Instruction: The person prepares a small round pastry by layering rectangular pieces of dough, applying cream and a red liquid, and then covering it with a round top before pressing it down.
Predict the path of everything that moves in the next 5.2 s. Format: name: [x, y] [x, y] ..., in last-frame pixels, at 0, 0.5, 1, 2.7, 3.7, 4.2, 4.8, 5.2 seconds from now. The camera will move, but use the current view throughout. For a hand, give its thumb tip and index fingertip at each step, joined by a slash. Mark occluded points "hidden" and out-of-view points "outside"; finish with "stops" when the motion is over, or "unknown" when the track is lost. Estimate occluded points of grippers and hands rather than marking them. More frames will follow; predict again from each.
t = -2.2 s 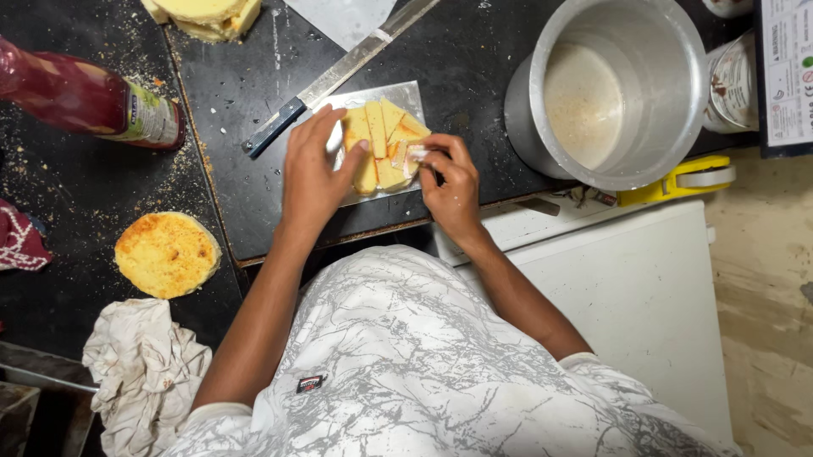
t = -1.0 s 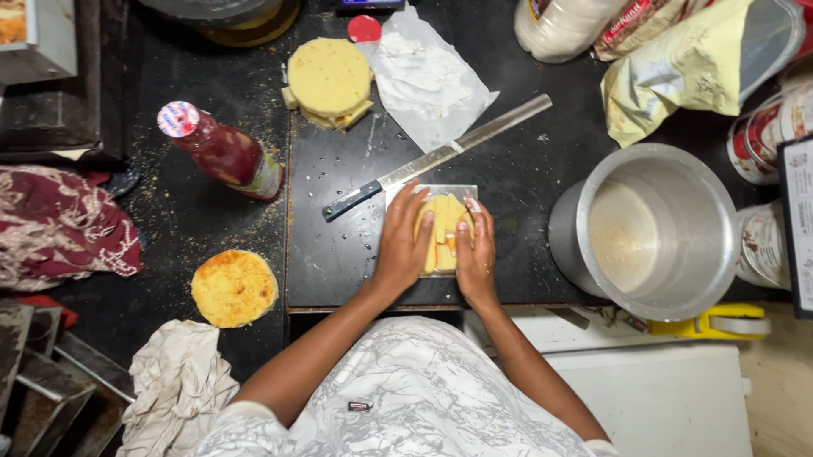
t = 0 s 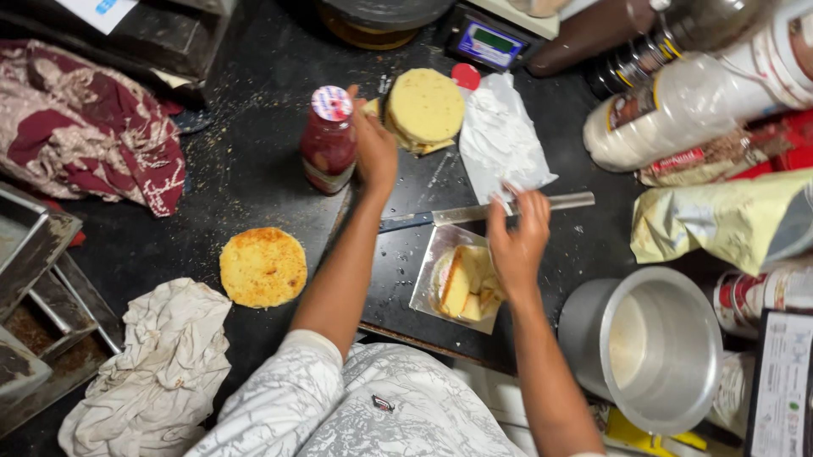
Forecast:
pale round sponge layer: [426, 104] [427, 70] [424, 76] [421, 103] stops
left hand: [376, 119]/[358, 90] [371, 104]/[361, 101] [391, 98]/[365, 77] [368, 83]/[371, 106] [470, 278]/[481, 244] [483, 328]/[492, 258] [476, 315]/[482, 251] [477, 310]/[502, 286]
right hand: [496, 202]/[506, 186] [417, 85]/[428, 70] [413, 95]/[426, 77] unknown

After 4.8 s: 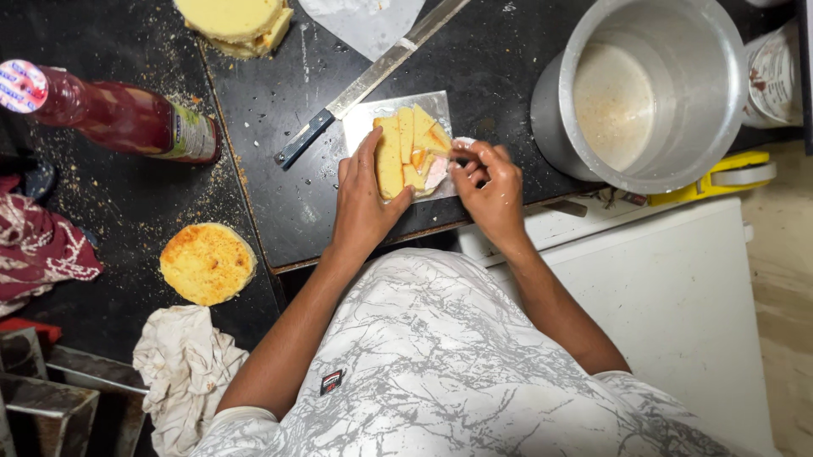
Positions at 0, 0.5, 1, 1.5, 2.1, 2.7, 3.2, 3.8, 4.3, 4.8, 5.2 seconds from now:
long serrated knife with dark handle: [375, 74] [375, 74] [375, 74] [375, 74] [375, 74] [375, 74] [375, 74] [375, 74] [382, 60] [391, 44] [433, 56]
small sponge cake piece: hidden hidden hidden hidden outside [173, 226] [327, 190] [279, 184] [251, 178] [256, 176] [227, 161]
left hand: [410, 193]/[374, 128] [409, 188]/[417, 151] [102, 87]/[52, 21] outside outside [181, 234]/[156, 205] [337, 206]/[310, 162] [300, 200]/[265, 167] [266, 197]/[234, 160] [228, 179]/[244, 149] [204, 170]/[201, 130]
right hand: [453, 170]/[453, 146] [442, 149]/[435, 123] [436, 110]/[442, 73] [441, 67]/[453, 35] [439, 74]/[450, 42] [322, 116]/[321, 106] [413, 152]/[407, 142] [303, 109]/[301, 70] [265, 116]/[308, 102] [297, 109]/[348, 68] [411, 98]/[414, 111]

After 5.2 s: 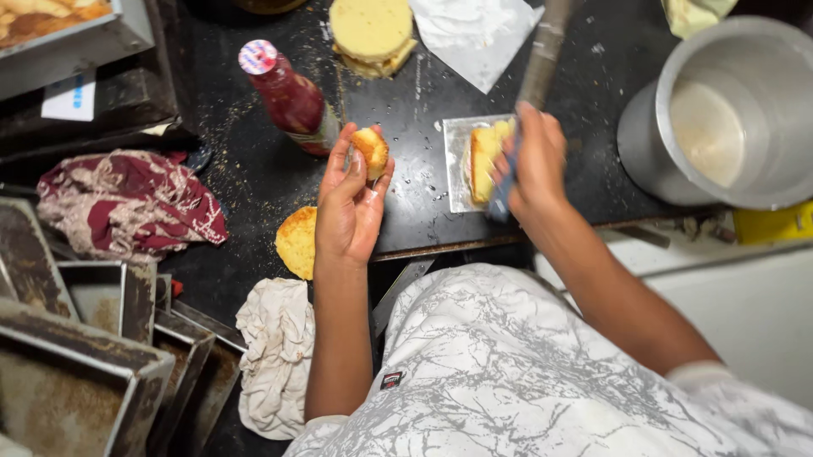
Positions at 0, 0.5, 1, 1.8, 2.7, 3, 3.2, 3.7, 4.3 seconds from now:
long serrated knife with dark handle: [536, 83] outside outside outside outside outside outside outside outside
small sponge cake piece: [368, 152] [5, 8] outside outside outside outside outside outside outside
left hand: [353, 156]/[353, 128] outside outside outside outside outside outside outside outside
right hand: [520, 109]/[521, 122] [231, 137]/[177, 81] [43, 16]/outside outside outside outside outside outside outside

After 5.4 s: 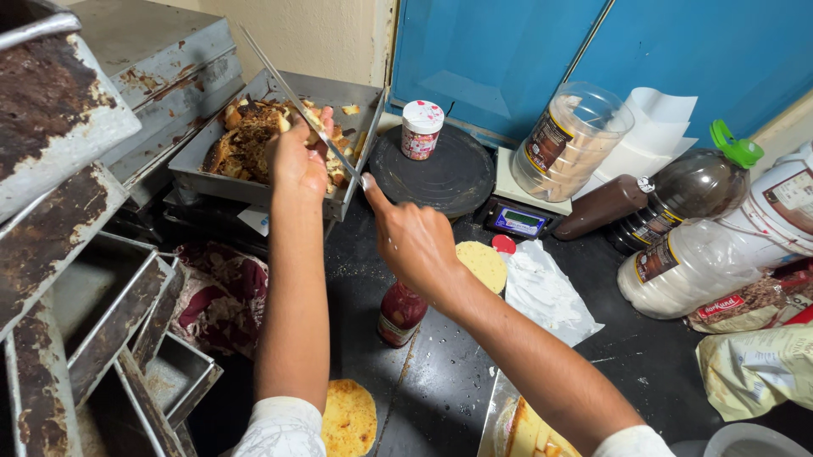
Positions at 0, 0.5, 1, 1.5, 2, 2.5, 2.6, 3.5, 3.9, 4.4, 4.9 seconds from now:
long serrated knife with dark handle: [318, 127] [355, 118] [348, 119] hidden hidden hidden hidden hidden hidden hidden hidden
square silver board with layered cake: [531, 427] [531, 427] [531, 427] [531, 427] [531, 427] [531, 427] [531, 427] [531, 427] [531, 427] [531, 427] outside
small sponge cake piece: [309, 122] [307, 110] [307, 120] [587, 334] outside outside outside outside outside outside outside
left hand: [303, 121]/[306, 113] [321, 114]/[311, 103] [332, 125]/[315, 115] [589, 345]/[578, 331] [569, 428]/[565, 408] [500, 422]/[491, 402] [508, 421]/[501, 400] [540, 446]/[533, 432] [543, 445]/[536, 430] [564, 426]/[554, 411] [537, 436]/[502, 405]
right hand: [386, 217]/[371, 173] [392, 174]/[389, 166] [366, 150]/[372, 112] [605, 385]/[629, 345] outside outside outside outside outside outside outside

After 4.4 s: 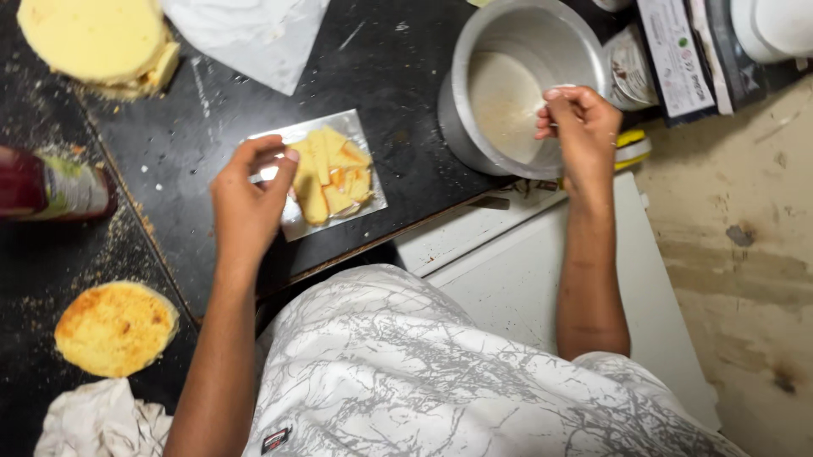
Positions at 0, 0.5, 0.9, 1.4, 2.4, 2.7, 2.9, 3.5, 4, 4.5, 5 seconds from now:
square silver board with layered cake: [320, 174] [311, 174] [316, 176] [367, 126] [387, 96] [375, 90] [374, 90] [339, 115] [307, 152] [280, 145] [280, 141]
aluminium pot: [523, 86] [523, 86] [523, 86] [523, 86] [523, 86] [523, 86] [523, 86] [523, 86] [518, 81] outside outside
left hand: [286, 158]/[274, 147] [283, 181]/[244, 173] [267, 161]/[273, 162] [285, 102]/[322, 82] [306, 62]/[341, 49] [274, 73]/[334, 57] [270, 78]/[336, 56] [240, 108]/[304, 84] [218, 136]/[276, 115] [179, 140]/[237, 113] [180, 134]/[240, 108]
right hand: [556, 92]/[550, 95] [360, 175]/[367, 148] [484, 80]/[475, 93] [488, 112]/[492, 130] [418, 6]/[454, 59] [438, 42]/[464, 95] [442, 61]/[465, 120] [531, 46]/[524, 61] [565, 75]/[576, 63] outside outside

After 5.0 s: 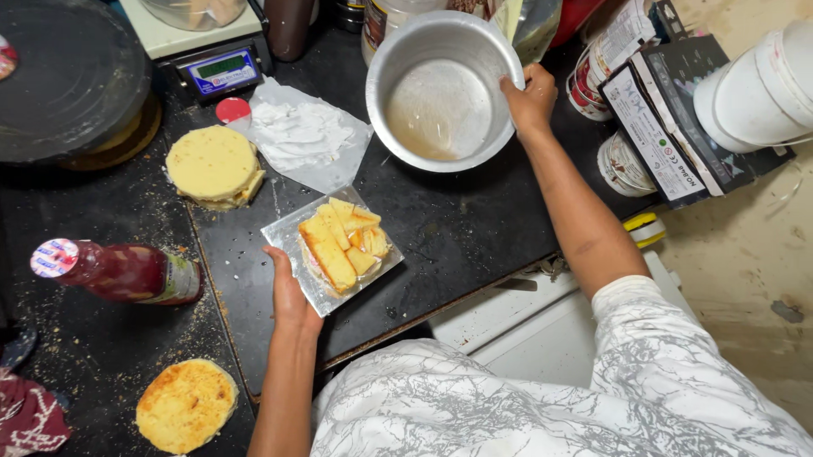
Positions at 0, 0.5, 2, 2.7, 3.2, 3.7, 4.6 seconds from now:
square silver board with layered cake: [335, 249] [379, 247] [440, 218] [353, 267] [352, 277] stops
aluminium pot: [443, 91] [439, 98] [444, 122] [444, 122] [444, 122] [457, 101] [422, 142]
left hand: [265, 246]/[308, 226] [320, 227]/[359, 222] [385, 185]/[407, 184] [292, 250]/[320, 240] [346, 171]/[325, 175] [421, 105]/[405, 123] [278, 241]/[305, 214]
right hand: [502, 79]/[514, 84] [493, 67]/[506, 73] [445, 134]/[454, 131] [451, 112]/[457, 120] [456, 119]/[462, 126] [455, 141]/[463, 142] [385, 181]/[390, 196]

